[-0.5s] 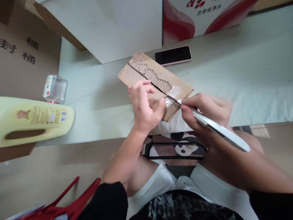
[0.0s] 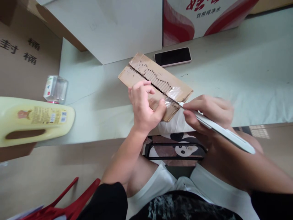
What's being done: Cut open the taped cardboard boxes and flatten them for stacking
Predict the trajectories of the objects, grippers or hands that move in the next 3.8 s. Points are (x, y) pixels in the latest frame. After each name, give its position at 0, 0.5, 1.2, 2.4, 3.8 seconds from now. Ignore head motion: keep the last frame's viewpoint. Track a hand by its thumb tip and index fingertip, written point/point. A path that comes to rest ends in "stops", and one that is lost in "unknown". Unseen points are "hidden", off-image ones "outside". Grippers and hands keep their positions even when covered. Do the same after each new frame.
white utility knife: (215, 127) (204, 123) (215, 118) (243, 102) (191, 85)
small brown cardboard box: (156, 84) (156, 84) (156, 84) (156, 87) (130, 75)
left hand: (161, 101)/(153, 96) (161, 101)/(153, 96) (160, 101)/(154, 96) (161, 107)/(156, 106) (115, 89)/(106, 90)
right hand: (182, 111)/(182, 113) (176, 110)/(177, 111) (179, 105)/(182, 109) (216, 84)/(205, 89) (178, 98)/(174, 100)

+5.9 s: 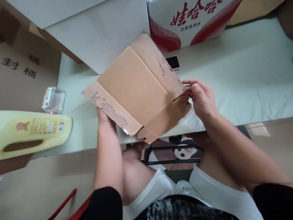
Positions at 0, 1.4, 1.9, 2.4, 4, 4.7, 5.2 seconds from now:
small brown cardboard box: (137, 89) (154, 103) (150, 107) (154, 99) outside stops
taped brown cardboard box: (62, 46) (62, 46) (62, 46) (62, 46) (62, 46) (62, 46) (47, 75)
right hand: (190, 82)/(180, 84) (190, 95)/(188, 92) (188, 107)/(182, 94) (179, 104)/(175, 98) (226, 50)/(229, 44) (169, 73)/(159, 71) (65, 80)/(51, 73)

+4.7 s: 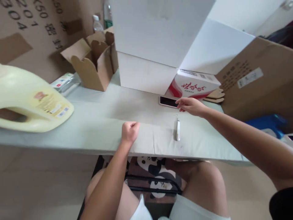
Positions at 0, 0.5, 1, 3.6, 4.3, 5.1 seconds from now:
taped brown cardboard box: (91, 66) (98, 68) (125, 93) (150, 108) (148, 123) (146, 122)
left hand: (138, 124)/(131, 129) (121, 111)/(114, 118) (80, 115)/(87, 118) (147, 112)/(149, 118) (146, 117)/(137, 104) (152, 120)/(149, 113)
right hand: (181, 108)/(175, 105) (102, 79)/(95, 70) (138, 102)/(139, 91) (177, 129)/(178, 115) (181, 130)/(176, 123) (176, 134)/(175, 130)

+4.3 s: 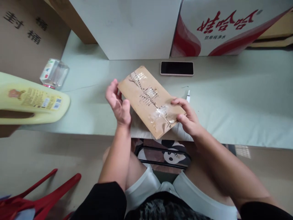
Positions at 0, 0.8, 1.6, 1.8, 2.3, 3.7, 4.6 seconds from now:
white utility knife: (188, 98) (186, 102) (212, 104) (202, 125) (179, 143) (182, 148) (197, 149)
left hand: (125, 101)/(112, 83) (131, 105)/(132, 93) (131, 104)/(133, 92) (131, 103)/(133, 92) (132, 104)/(132, 92) (131, 103)/(131, 93) (119, 101)/(111, 83)
right hand: (176, 116)/(170, 104) (180, 114)/(180, 109) (232, 130)/(218, 119) (210, 138)/(204, 129) (183, 145)/(172, 140) (183, 146)/(173, 141) (207, 162)/(196, 152)

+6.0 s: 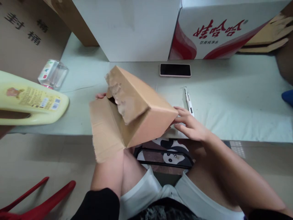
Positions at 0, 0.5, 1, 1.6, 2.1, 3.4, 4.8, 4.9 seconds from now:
taped brown cardboard box: (133, 113) (144, 112) (167, 96) (197, 103) (205, 114) (187, 119) (193, 77) (194, 76)
right hand: (173, 125)/(168, 126) (183, 125)/(173, 106) (182, 133)/(178, 118) (203, 150)/(191, 129) (224, 155)/(204, 118) (204, 118)/(207, 110) (218, 102)/(209, 102) (217, 100)/(209, 101)

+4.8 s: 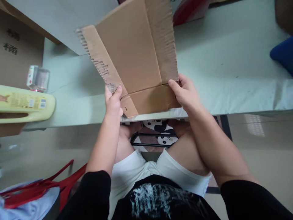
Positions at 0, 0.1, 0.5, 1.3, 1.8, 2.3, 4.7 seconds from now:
taped brown cardboard box: (135, 58) (137, 56) (131, 52) (124, 48) (262, 26) outside hidden
left hand: (123, 88)/(117, 79) (122, 84)/(117, 75) (123, 86)/(118, 77) (123, 81)/(122, 77) (115, 85)/(119, 88) (122, 82)/(123, 87) (48, 108)/(52, 106)
right hand: (168, 80)/(166, 81) (167, 79)/(166, 80) (165, 77)/(164, 74) (150, 90)/(158, 95) (212, 96)/(229, 100) outside unknown

